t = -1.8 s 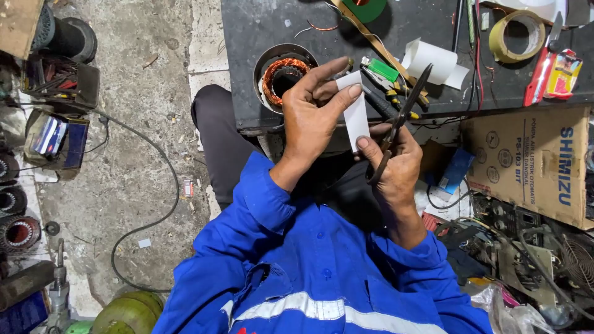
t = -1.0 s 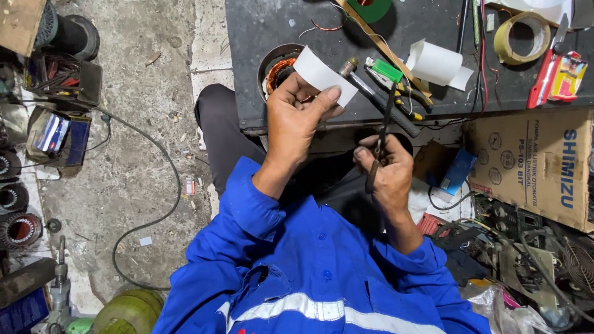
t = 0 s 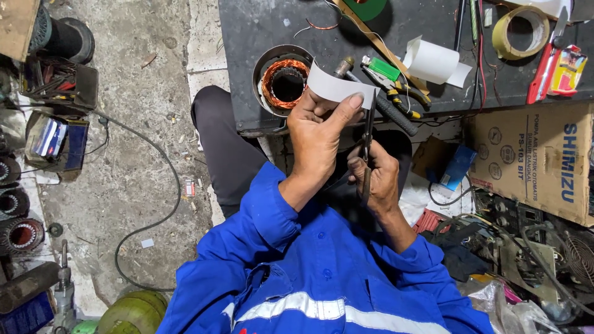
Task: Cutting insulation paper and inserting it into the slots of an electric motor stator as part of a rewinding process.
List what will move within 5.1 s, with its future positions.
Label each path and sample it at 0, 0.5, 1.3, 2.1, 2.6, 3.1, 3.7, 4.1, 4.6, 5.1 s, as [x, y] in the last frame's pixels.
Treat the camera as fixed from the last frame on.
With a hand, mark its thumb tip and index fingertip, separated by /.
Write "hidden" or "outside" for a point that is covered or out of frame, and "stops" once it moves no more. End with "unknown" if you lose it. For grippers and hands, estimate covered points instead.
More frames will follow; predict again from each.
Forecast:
white insulation paper strip: [339, 88] [340, 90] [338, 92] [341, 86] [342, 86] [349, 90] [333, 88] [357, 110] [383, 126] [364, 131]
large dark metal scissors: [368, 137] [369, 138] [370, 137] [370, 141] [372, 142] [377, 142] [365, 140] [414, 143] [415, 150] [392, 128]
left hand: [359, 96]/[341, 93] [360, 96]/[343, 94] [354, 96]/[347, 95] [347, 95]/[347, 96] [348, 94]/[350, 97] [356, 99]/[356, 101] [336, 92]/[340, 91] [360, 121]/[360, 116] [370, 136]/[335, 93] [369, 142]/[362, 114]
right hand: [347, 153]/[347, 158] [346, 150]/[349, 160] [348, 152]/[349, 162] [350, 153]/[354, 165] [355, 153]/[359, 166] [358, 151]/[361, 158] [348, 169]/[351, 155] [371, 141]/[386, 128] [373, 149]/[387, 146] [356, 138]/[368, 126]

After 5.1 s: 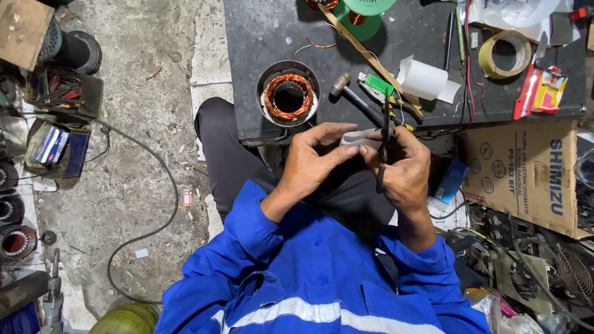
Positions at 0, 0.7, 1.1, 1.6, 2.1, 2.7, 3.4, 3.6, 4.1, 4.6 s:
white insulation paper strip: [359, 140] [348, 121] [345, 118] [345, 121] [346, 126] [352, 129] [353, 133] [356, 128] [354, 126] [334, 112]
large dark metal scissors: [385, 137] [392, 119] [404, 119] [404, 120] [403, 120] [409, 130] [409, 125] [415, 123] [413, 124] [394, 121]
left hand: [364, 150]/[358, 124] [342, 122]/[337, 107] [336, 118]/[333, 104] [336, 121]/[336, 104] [338, 125]/[339, 109] [347, 131]/[345, 115] [339, 124]/[340, 123] [346, 121]/[345, 114] [351, 121]/[352, 118] [341, 115]/[334, 108]
right hand: [352, 147]/[363, 135] [350, 132]/[372, 113] [358, 133]/[377, 116] [358, 132]/[377, 117] [360, 130]/[377, 117] [366, 137]/[380, 128] [362, 141]/[376, 131] [363, 140]/[378, 129] [361, 140]/[376, 130] [364, 138]/[365, 133]

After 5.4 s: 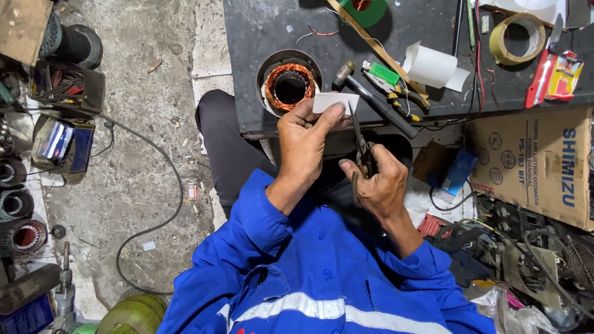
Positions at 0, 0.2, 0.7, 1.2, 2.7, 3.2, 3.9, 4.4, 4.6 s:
white insulation paper strip: [336, 103] [335, 103] [339, 108] [339, 109] [348, 121] [347, 127] [352, 125] [353, 137] [353, 143]
large dark metal scissors: [360, 144] [359, 144] [362, 145] [362, 146] [367, 147] [369, 149] [370, 150] [370, 154] [371, 156]
left hand: [341, 104]/[335, 97] [341, 105]/[335, 99] [346, 110]/[340, 103] [347, 111]/[340, 104] [349, 117]/[351, 112] [349, 123]/[351, 117] [351, 118]/[352, 113] [355, 128]/[357, 124] [353, 134]/[357, 131]
right hand: [342, 157]/[365, 167] [343, 155]/[365, 169] [344, 151]/[368, 170] [346, 154]/[370, 174] [353, 156]/[378, 171] [354, 158]/[385, 172] [356, 159]/[378, 170] [358, 165]/[379, 174] [357, 167]/[380, 174]

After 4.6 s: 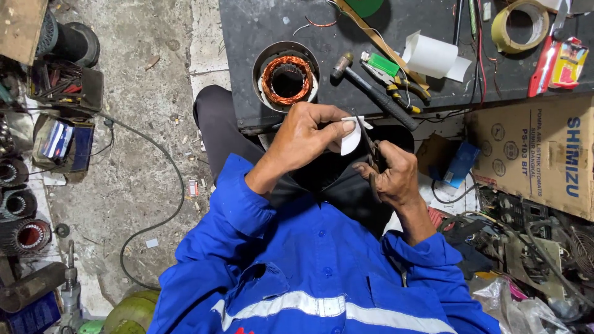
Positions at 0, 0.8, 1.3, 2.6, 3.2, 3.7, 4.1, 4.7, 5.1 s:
white insulation paper strip: [351, 135] [348, 146] [362, 128] [322, 106] [340, 119] [348, 96] [336, 111] [333, 111] [323, 97]
large dark metal scissors: [370, 148] [372, 153] [395, 122] [392, 104] [384, 100] [387, 93] [368, 102] [368, 103] [364, 120]
left hand: [351, 125]/[355, 122] [353, 138]/[356, 135] [365, 122]/[366, 116] [313, 109]/[314, 101] [340, 118]/[340, 113] [334, 103]/[336, 98] [339, 109]/[337, 100] [334, 108]/[332, 101] [321, 94]/[322, 90]
right hand: [356, 160]/[380, 166] [356, 167]/[382, 172] [363, 140]/[365, 137] [354, 120]/[364, 116] [355, 117]/[368, 109] [344, 115]/[356, 110] [337, 126]/[351, 115] [337, 124]/[350, 114] [347, 133]/[350, 134]

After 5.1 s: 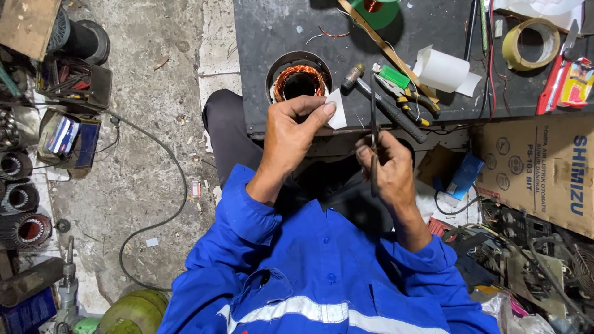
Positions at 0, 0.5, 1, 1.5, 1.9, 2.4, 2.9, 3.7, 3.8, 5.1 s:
white insulation paper strip: [336, 109] [349, 146] [347, 131] [347, 125] [347, 125] [344, 127] [328, 115] [326, 125] [326, 125] [311, 141]
large dark metal scissors: [374, 133] [390, 137] [400, 129] [398, 126] [398, 125] [397, 130] [368, 143] [353, 154] [353, 154] [377, 82]
left hand: [334, 106]/[334, 101] [347, 143]/[349, 135] [357, 137]/[358, 119] [345, 117]/[347, 117] [349, 118]/[349, 118] [346, 128]/[346, 124] [329, 113]/[329, 113] [331, 124]/[330, 122] [331, 124]/[330, 122] [311, 141]/[312, 139]
right hand: [357, 144]/[359, 145] [361, 141]/[374, 127] [362, 140]/[373, 130] [358, 139]/[370, 131] [359, 137]/[370, 130] [357, 139]/[368, 133] [350, 152]/[352, 151] [341, 166]/[363, 172] [341, 166]/[363, 173] [378, 107]/[397, 93]

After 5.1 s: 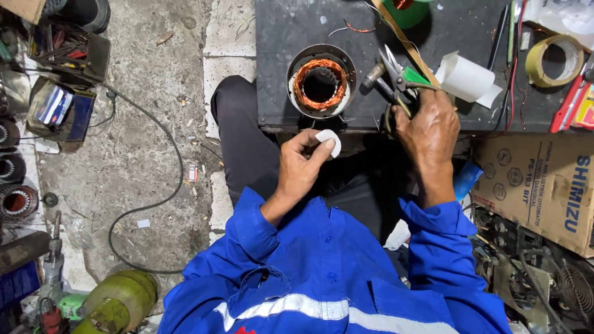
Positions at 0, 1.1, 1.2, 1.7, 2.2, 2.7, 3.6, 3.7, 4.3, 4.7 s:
white insulation paper strip: [329, 141] [328, 139] [329, 140] [327, 146] [334, 150] [331, 144] [345, 156] [345, 156] [341, 146] [345, 154]
left hand: [330, 141]/[330, 138] [327, 141]/[323, 128] [328, 142]/[325, 128] [334, 156]/[328, 131] [326, 150]/[333, 138] [323, 133]/[326, 127] [320, 133]/[323, 123] [314, 130]/[320, 124] [337, 148]/[341, 138] [341, 152]/[347, 142]
right hand: [397, 111]/[419, 99] [335, 144]/[336, 139] [333, 146]/[335, 143] [330, 159]/[333, 155] [345, 155]/[341, 144] [350, 151]/[348, 139] [350, 146]/[353, 133] [352, 145]/[353, 134] [353, 142]/[348, 134] [364, 130]/[371, 112]

